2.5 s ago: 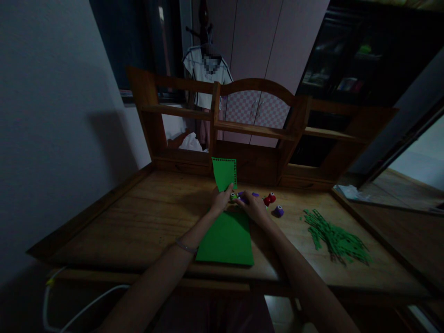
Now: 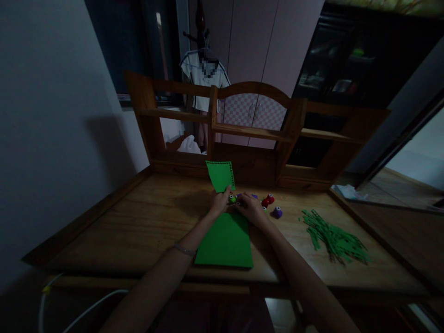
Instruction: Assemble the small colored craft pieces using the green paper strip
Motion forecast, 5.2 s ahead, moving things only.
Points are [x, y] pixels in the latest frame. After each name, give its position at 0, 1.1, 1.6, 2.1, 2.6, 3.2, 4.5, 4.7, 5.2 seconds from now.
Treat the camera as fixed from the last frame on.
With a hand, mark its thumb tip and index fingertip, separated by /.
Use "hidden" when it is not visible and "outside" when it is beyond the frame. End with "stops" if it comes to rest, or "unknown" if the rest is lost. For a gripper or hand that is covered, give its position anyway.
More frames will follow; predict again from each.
right hand: [235, 206]/[238, 203] [237, 209]/[237, 205] [236, 209]/[237, 204] [236, 209]/[237, 205] [235, 209]/[237, 204] [236, 209]/[237, 205] [267, 181]/[266, 183] [279, 198]/[281, 200] [276, 213]/[278, 213]

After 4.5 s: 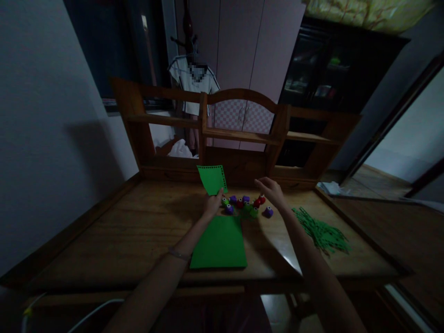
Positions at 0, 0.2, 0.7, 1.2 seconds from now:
small purple craft punch: [268, 212] [268, 212] [269, 213] [256, 183]
right hand: [257, 183]/[257, 185] [269, 199]/[271, 200] [267, 213]/[269, 212] [257, 186]/[257, 183]

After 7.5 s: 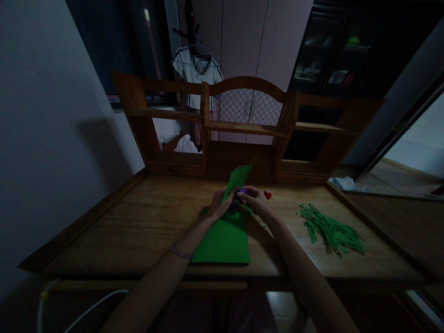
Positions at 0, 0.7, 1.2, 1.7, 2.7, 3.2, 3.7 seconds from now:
green paper sheet with punched edges: hidden [235, 181] [234, 184] [231, 177] [230, 176] stops
small purple craft punch: [243, 191] [242, 192] [243, 193] [246, 193] [252, 189] stops
right hand: [241, 195]/[241, 191] [241, 195]/[240, 192] [242, 194]/[240, 193] [244, 192]/[243, 192] [258, 182]/[251, 187] [260, 180]/[255, 185] [261, 180]/[253, 185]

